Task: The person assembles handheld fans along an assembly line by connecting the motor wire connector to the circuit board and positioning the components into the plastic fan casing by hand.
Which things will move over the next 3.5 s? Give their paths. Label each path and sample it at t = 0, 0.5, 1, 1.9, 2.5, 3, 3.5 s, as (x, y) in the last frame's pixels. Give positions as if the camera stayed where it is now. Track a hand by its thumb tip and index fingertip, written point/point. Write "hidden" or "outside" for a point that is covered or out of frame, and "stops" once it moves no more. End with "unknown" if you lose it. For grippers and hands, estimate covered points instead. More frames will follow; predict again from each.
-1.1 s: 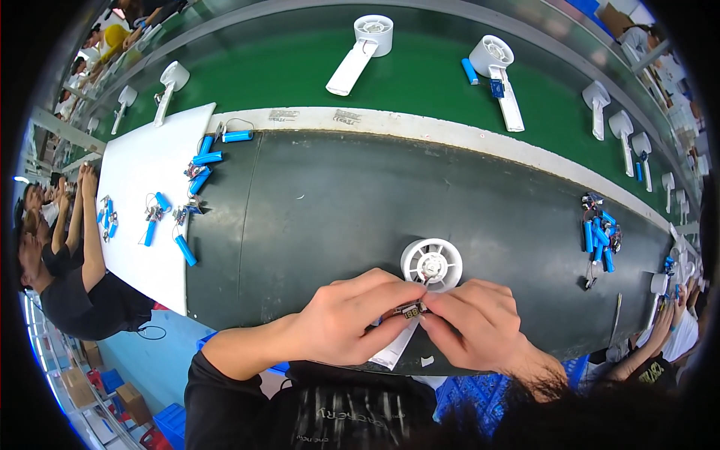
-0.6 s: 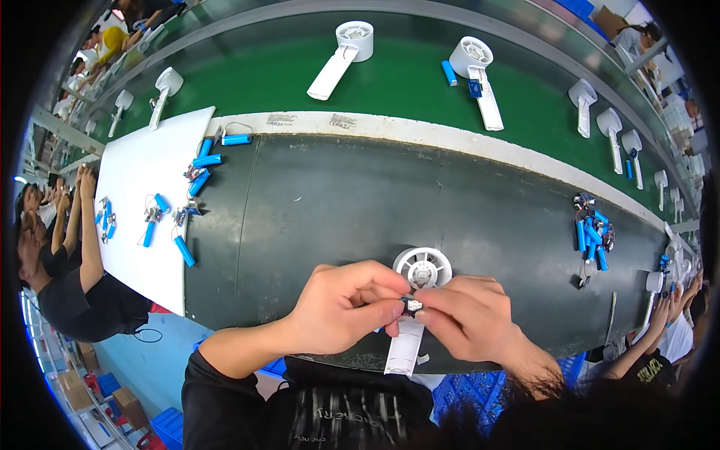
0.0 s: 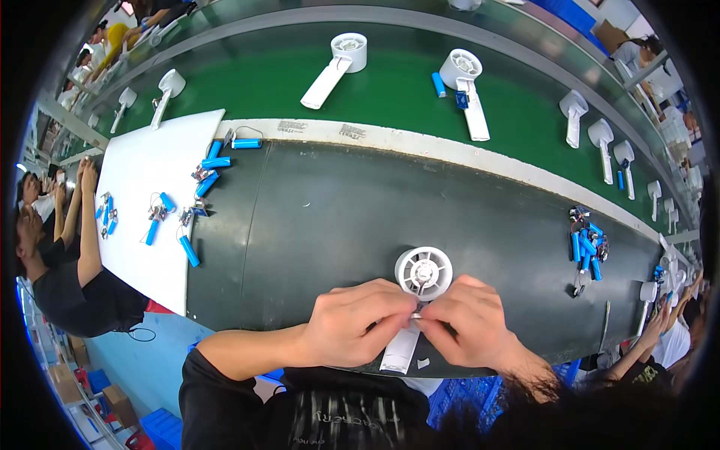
small circuit board with blue battery: (414, 316) (417, 306) (418, 309) (411, 313) (390, 271) (384, 270) (397, 288)
left hand: (398, 308)/(412, 301) (397, 306)/(404, 296) (398, 313)/(408, 302) (398, 324)/(413, 300) (377, 280)/(389, 266) (371, 280)/(386, 267) (374, 294)/(388, 283)
right hand: (421, 319)/(427, 317) (418, 310)/(426, 301) (421, 315)/(430, 302) (423, 319)/(422, 304) (413, 320)/(421, 314) stops

